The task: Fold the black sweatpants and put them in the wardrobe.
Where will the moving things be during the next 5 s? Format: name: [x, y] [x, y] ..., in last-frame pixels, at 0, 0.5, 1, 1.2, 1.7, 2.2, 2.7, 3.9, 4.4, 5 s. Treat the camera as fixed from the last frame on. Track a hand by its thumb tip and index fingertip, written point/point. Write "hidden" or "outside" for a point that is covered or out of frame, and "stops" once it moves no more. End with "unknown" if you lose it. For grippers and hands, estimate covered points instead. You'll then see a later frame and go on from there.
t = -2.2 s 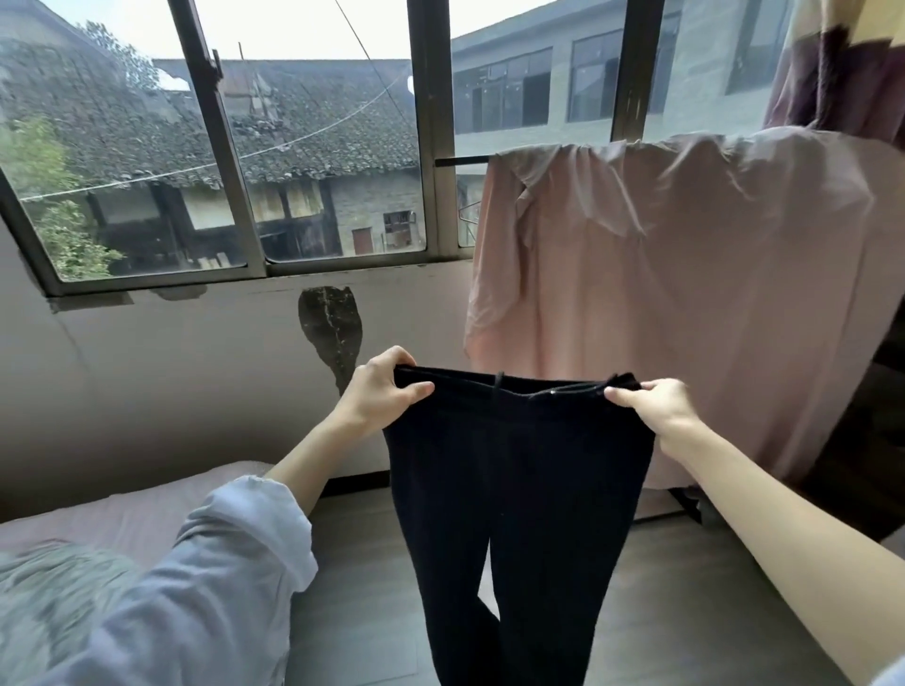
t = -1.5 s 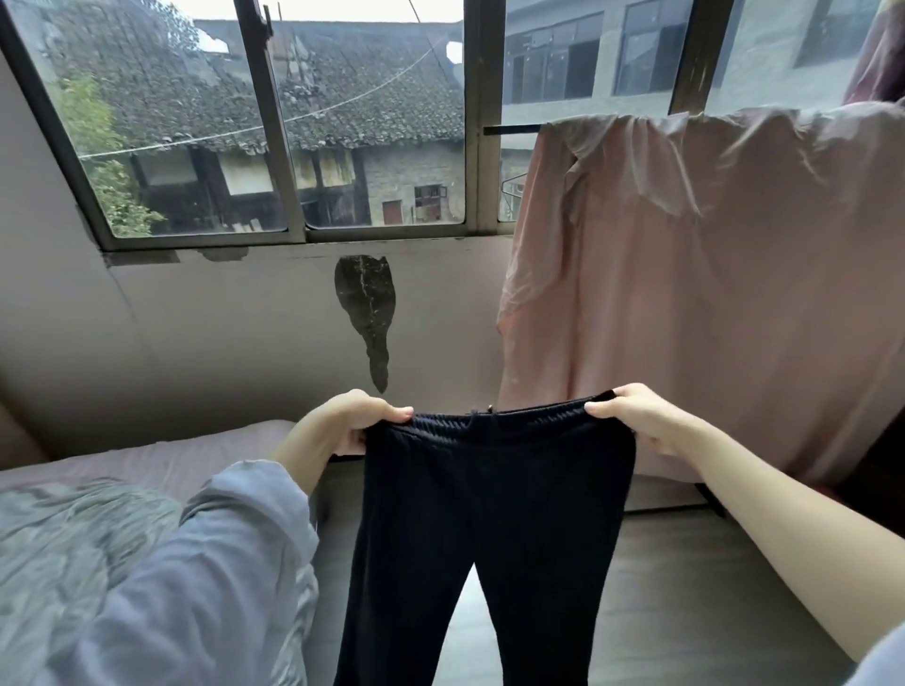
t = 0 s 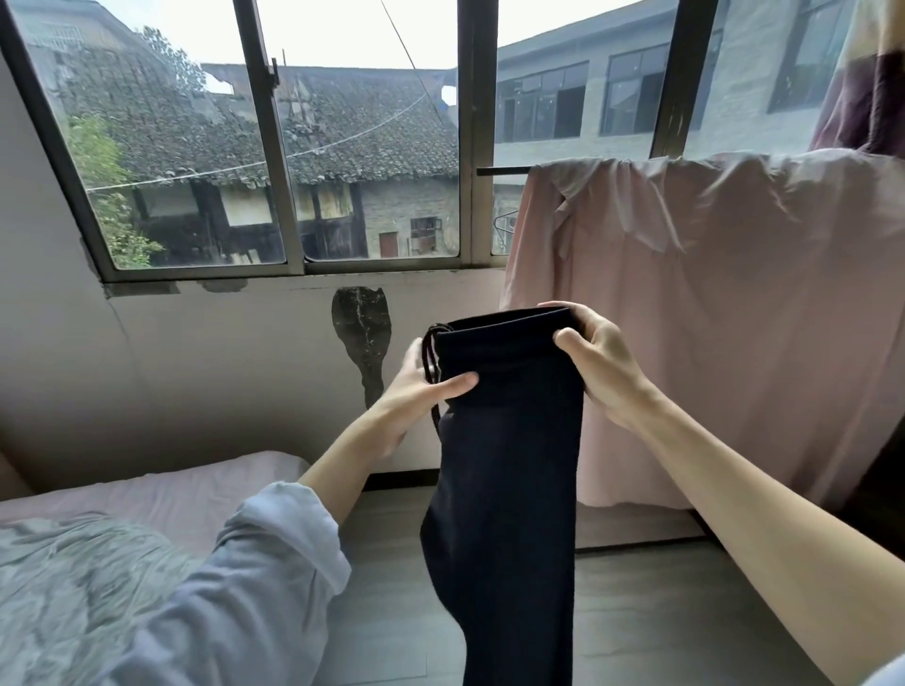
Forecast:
black sweatpants: [509, 509] [482, 524] [336, 604] [212, 641] outside outside outside outside outside outside
left hand: [478, 377]/[439, 338] [449, 397]/[447, 369] [284, 473]/[243, 442] [146, 491]/[85, 460] outside outside outside outside outside outside
right hand: [555, 336]/[533, 309] [534, 334]/[534, 292] [342, 359]/[335, 313] [216, 364]/[203, 313] outside outside outside outside outside outside

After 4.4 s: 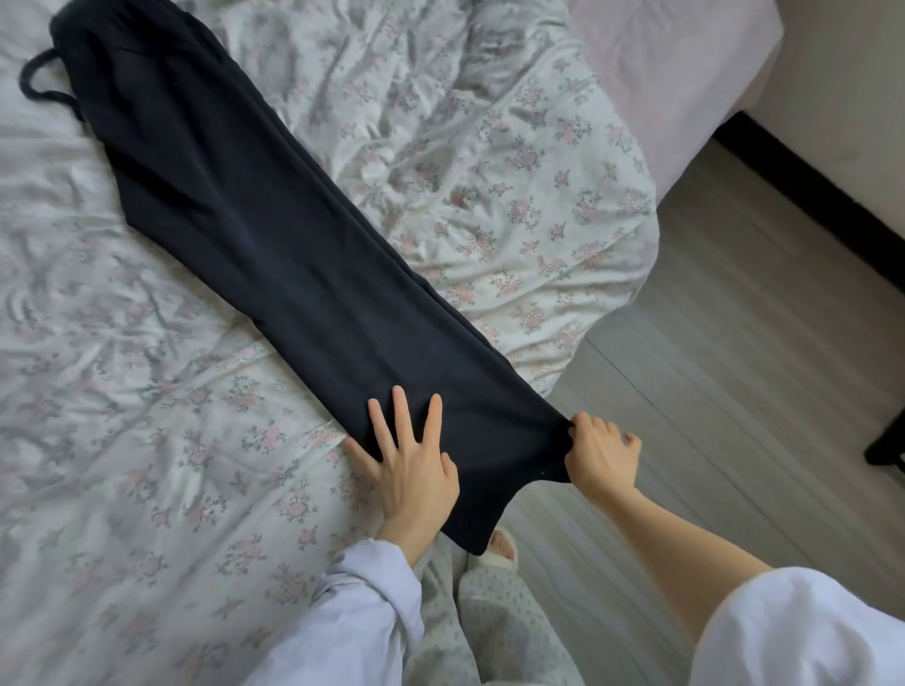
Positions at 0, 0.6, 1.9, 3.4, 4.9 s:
black sweatpants: [318, 283] [285, 260] [235, 187] [292, 255] [281, 241]
left hand: [440, 453]/[433, 392] [334, 347]/[309, 305] [111, 63]/[80, 61] [258, 281]/[219, 247] [161, 196]/[161, 204]
right hand: [586, 445]/[576, 436] [392, 339]/[372, 294] [178, 58]/[179, 21] [334, 225]/[277, 181] [256, 139]/[258, 131]

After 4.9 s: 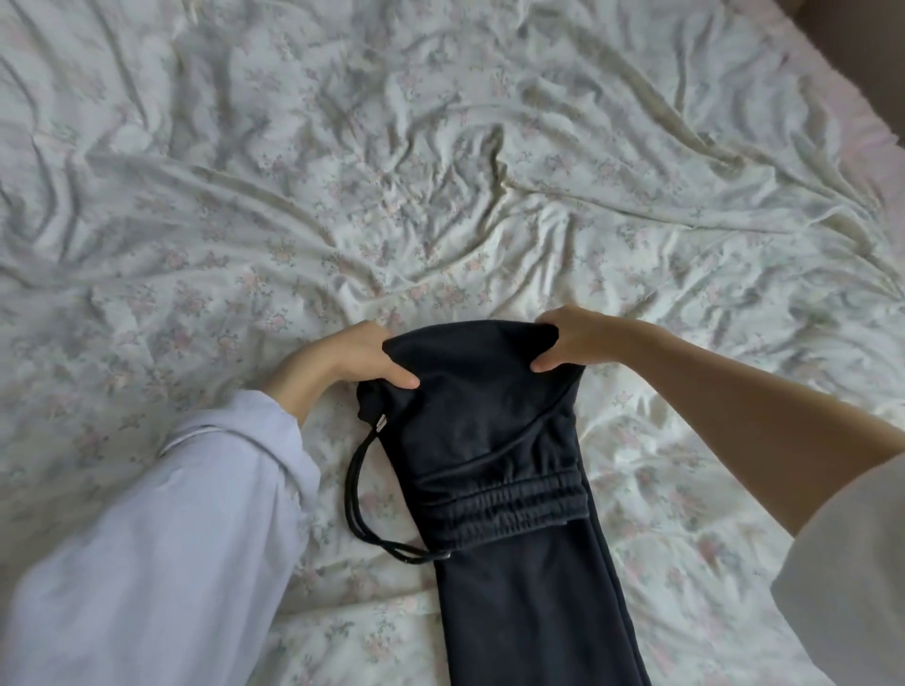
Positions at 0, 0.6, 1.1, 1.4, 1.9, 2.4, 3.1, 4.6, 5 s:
black sweatpants: [502, 488] [509, 452] [498, 498] [521, 589] [546, 684] outside [543, 658] [541, 640] [544, 630]
left hand: [416, 385]/[406, 378] [393, 266]/[363, 270] [395, 284]/[380, 284] [419, 394]/[403, 393] outside outside/[498, 667] [473, 578]/[470, 521] outside [538, 534]/[517, 467]
right hand: [532, 366]/[531, 343] [565, 214]/[574, 196] [573, 271]/[580, 254] [627, 380]/[617, 357] outside/[649, 660] [630, 684]/[610, 638] [585, 539]/[553, 463] outside outside

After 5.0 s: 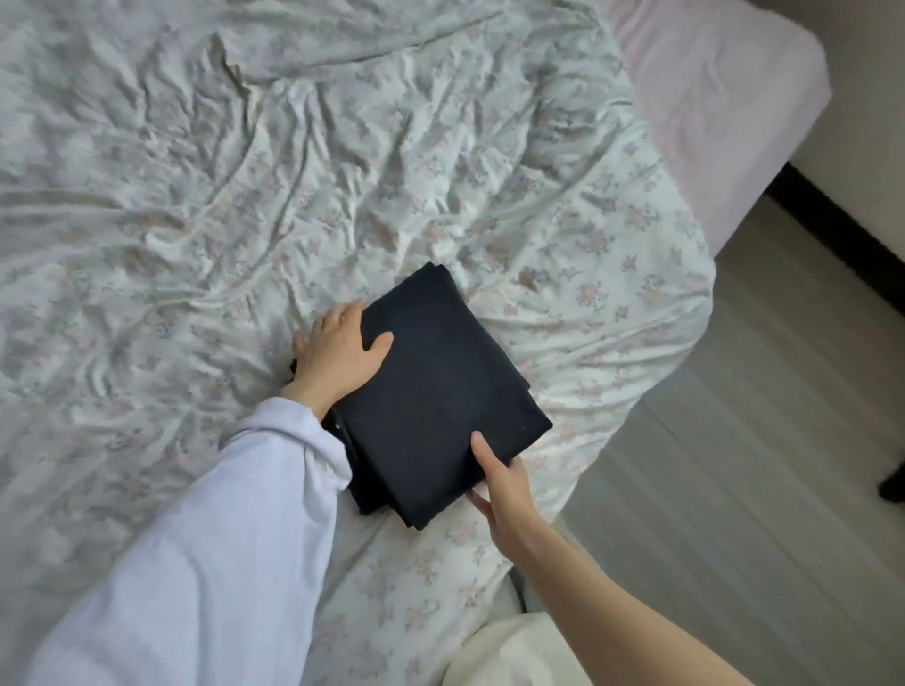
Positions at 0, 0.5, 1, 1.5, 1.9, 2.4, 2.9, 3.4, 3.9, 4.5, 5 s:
black sweatpants: [428, 393] [407, 356] [406, 366] [401, 370] [396, 355] outside hidden hidden hidden hidden hidden
left hand: [389, 331]/[360, 299] [330, 315]/[340, 315] [342, 404]/[314, 371] [295, 397]/[304, 402] [311, 386]/[254, 398] unknown
right hand: [472, 433]/[476, 432] [465, 307]/[485, 298] [384, 312]/[372, 251] [369, 316]/[382, 272] [349, 289]/[327, 239] unknown

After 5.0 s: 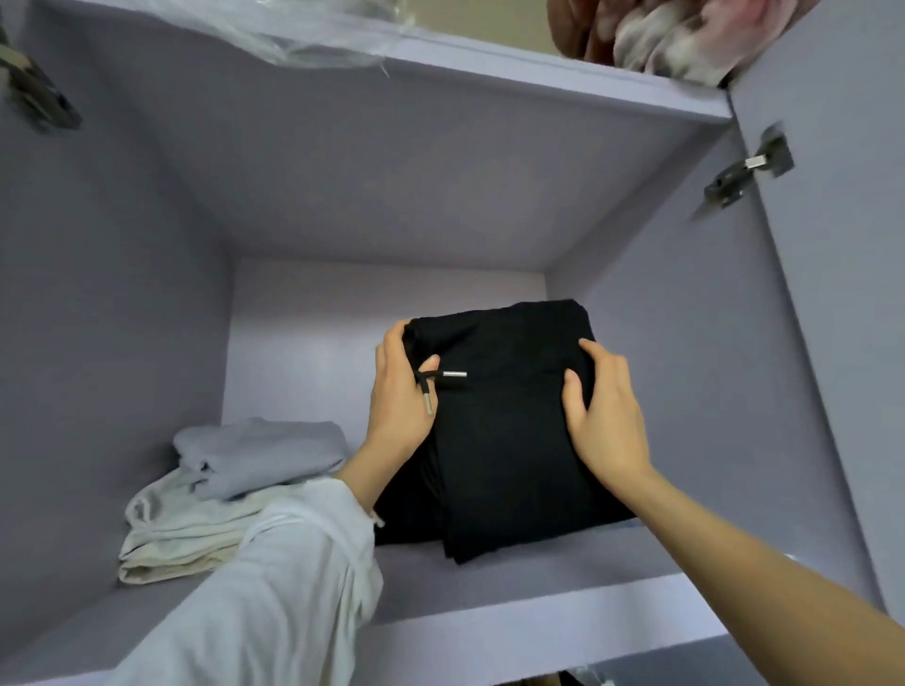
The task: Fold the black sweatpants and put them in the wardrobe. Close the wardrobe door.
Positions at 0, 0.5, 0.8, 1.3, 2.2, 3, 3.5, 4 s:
black sweatpants: [506, 429] [449, 433] [438, 466] stops
plain wardrobe door: [848, 311] [848, 311] [848, 311] [848, 311] [848, 311] hidden [798, 681] [726, 558]
left hand: [429, 353]/[416, 319] [399, 389]/[369, 343] [406, 397]/[403, 375] [436, 481]/[434, 438] outside unknown
right hand: [570, 370]/[581, 336] [473, 384]/[484, 371] [455, 400]/[452, 403] [462, 474]/[458, 447] unknown

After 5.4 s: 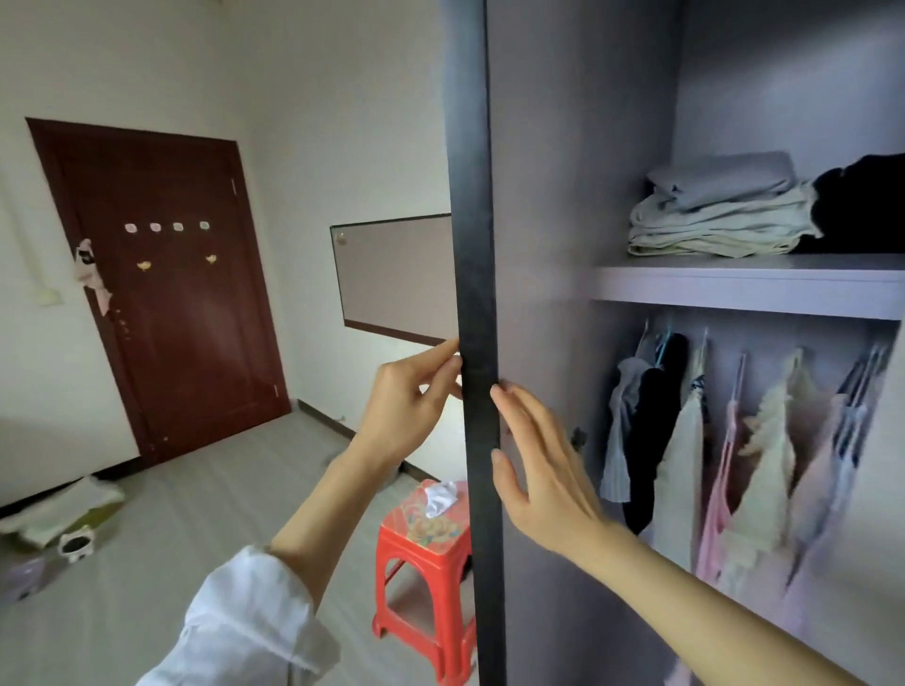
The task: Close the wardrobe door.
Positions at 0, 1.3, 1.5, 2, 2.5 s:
wardrobe door with black handle: [526, 347] [689, 230] [690, 237] [688, 236] [684, 253]
left hand: [457, 356]/[477, 334] [822, 338]/[872, 271] [819, 335]/[870, 269] [826, 350]/[852, 268] [832, 366]/[850, 265]
right hand: [492, 444]/[491, 378] [875, 375]/outside [886, 379]/[893, 327] [878, 407]/[899, 327] outside

